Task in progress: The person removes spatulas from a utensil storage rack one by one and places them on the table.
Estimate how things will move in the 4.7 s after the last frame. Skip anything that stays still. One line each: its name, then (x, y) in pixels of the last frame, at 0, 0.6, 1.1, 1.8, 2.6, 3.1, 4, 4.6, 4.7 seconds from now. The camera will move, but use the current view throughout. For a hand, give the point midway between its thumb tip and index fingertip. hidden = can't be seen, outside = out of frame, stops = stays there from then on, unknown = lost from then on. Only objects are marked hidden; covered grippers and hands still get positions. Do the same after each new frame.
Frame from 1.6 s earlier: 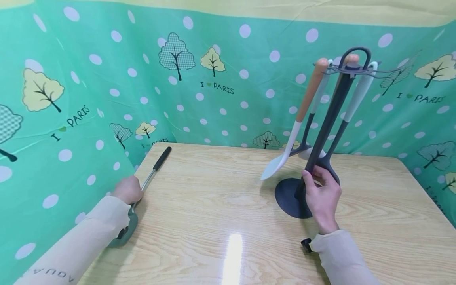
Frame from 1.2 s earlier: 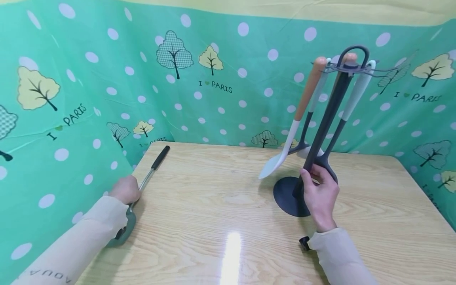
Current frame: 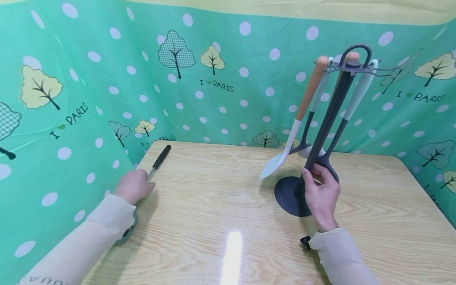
left hand: (144, 186) (157, 182) (170, 185) (180, 186) (194, 188) (202, 187) (222, 188) (225, 187) (227, 186)

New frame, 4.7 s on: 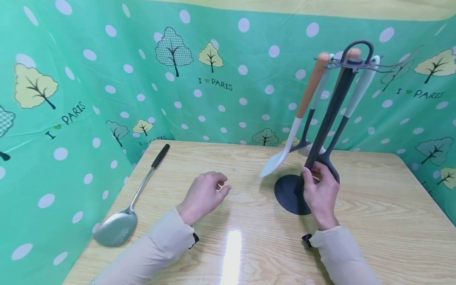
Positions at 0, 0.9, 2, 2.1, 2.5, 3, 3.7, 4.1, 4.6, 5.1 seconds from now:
left hand: (226, 186) (233, 180) (257, 173) (260, 172) (271, 167) (281, 153) (290, 139) (292, 136) (293, 138) (293, 143)

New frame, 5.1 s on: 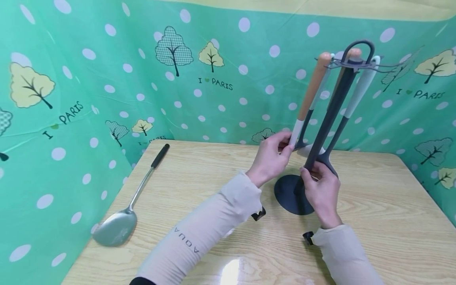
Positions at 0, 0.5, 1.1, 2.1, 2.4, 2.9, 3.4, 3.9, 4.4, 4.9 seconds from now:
white spatula with wooden handle: (298, 126) (298, 127) (298, 130) (300, 133) (302, 135) (304, 136) (302, 137) (298, 138) (292, 145) (282, 154)
left hand: (294, 143) (294, 145) (294, 148) (295, 152) (297, 154) (299, 154) (299, 155) (297, 155) (289, 162) (280, 170)

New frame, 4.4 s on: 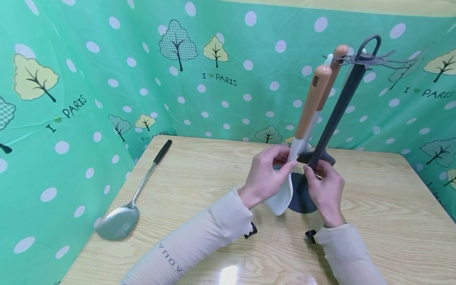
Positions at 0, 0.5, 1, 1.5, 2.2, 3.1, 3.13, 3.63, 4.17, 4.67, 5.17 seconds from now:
white spatula with wooden handle: (297, 142) (287, 151) (275, 157) (263, 163) (240, 169) (203, 162) (202, 162) (190, 162) (180, 162) (175, 164) (173, 168)
left hand: (294, 159) (284, 167) (272, 172) (260, 179) (237, 184) (200, 178) (199, 178) (185, 178) (175, 177) (170, 178) (169, 181)

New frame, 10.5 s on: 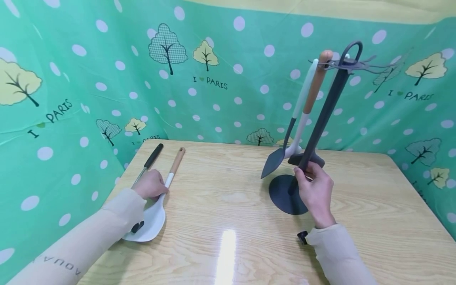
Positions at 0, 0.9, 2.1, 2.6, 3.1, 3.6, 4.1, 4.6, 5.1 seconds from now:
left hand: (160, 193) (172, 180) (235, 165) (262, 153) (282, 138) (288, 135) (290, 135) (289, 137) (290, 141)

